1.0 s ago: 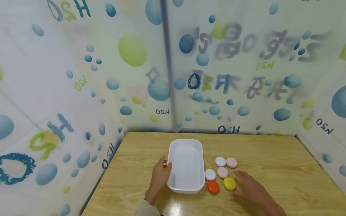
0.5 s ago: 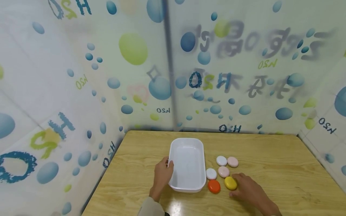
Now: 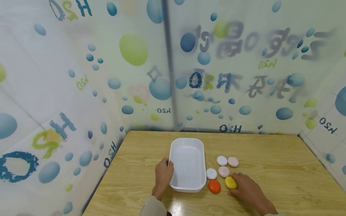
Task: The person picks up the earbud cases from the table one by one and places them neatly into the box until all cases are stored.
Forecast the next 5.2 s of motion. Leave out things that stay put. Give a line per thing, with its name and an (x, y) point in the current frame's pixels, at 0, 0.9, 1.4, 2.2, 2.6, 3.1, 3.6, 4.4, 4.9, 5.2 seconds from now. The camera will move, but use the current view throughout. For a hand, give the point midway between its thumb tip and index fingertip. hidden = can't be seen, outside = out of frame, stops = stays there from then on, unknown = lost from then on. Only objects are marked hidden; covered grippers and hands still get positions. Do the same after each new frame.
yellow earbud case: (231, 182) (225, 165) (207, 159) (193, 161) (189, 164) (187, 165) (180, 164) stops
right hand: (227, 185) (221, 167) (204, 160) (189, 163) (186, 166) (184, 168) (189, 162) (217, 153) (231, 155) (231, 159)

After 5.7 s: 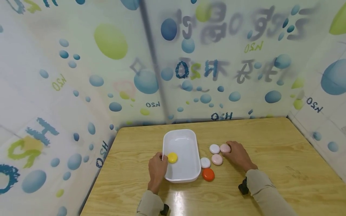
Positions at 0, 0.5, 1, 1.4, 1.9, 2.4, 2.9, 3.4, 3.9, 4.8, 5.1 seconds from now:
pink earbud case: (225, 148) (226, 148) (220, 143) (210, 141) (201, 143) (194, 145) (186, 151) (183, 155) (182, 157) (175, 167) (175, 167)
right hand: (222, 149) (222, 149) (218, 143) (207, 142) (196, 144) (189, 146) (182, 152) (179, 157) (178, 159) (181, 155) (191, 146)

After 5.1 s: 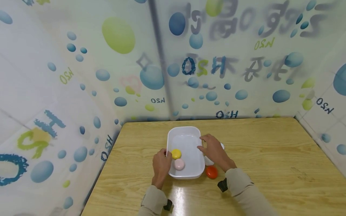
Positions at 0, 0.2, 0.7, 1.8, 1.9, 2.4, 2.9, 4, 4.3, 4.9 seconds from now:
white earbud case: (222, 146) (222, 146) (222, 146) (219, 146) (218, 146) (219, 146) (216, 143) (203, 140) (199, 142) (190, 148)
right hand: (196, 143) (204, 141) (213, 143) (215, 147) (215, 147) (215, 147) (212, 142) (198, 141) (194, 142) (186, 149)

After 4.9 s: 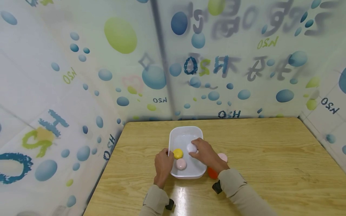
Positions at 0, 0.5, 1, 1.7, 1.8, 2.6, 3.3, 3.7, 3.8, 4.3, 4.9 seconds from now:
white earbud case: (192, 148) (190, 150) (189, 152) (189, 157) stops
right hand: (187, 149) (186, 152) (185, 153) (189, 148) (191, 145) (211, 145) (218, 155) (218, 157) stops

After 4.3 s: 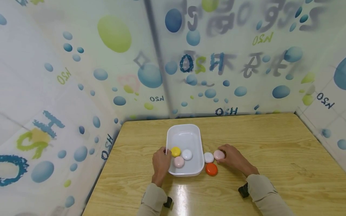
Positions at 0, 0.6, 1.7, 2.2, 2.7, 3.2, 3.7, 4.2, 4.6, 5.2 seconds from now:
pink earbud case: (219, 155) (219, 155) (214, 146) (207, 144) (199, 145) (191, 150) (187, 154) (186, 159) (190, 160) (195, 162)
right hand: (214, 156) (215, 156) (210, 147) (203, 146) (194, 147) (187, 152) (183, 156) (182, 160) (183, 161) (195, 147)

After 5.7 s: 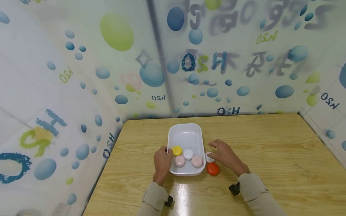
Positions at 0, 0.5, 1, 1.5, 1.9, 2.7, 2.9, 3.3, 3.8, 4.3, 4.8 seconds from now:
white earbud case: (210, 157) (210, 156) (209, 157) (209, 156) (208, 156) (209, 144) (208, 141) (203, 139) (197, 139) (192, 140) (189, 141)
right hand: (206, 150) (205, 155) (204, 158) (205, 158) (205, 158) (206, 145) (205, 142) (200, 139) (194, 139) (190, 140) (187, 142)

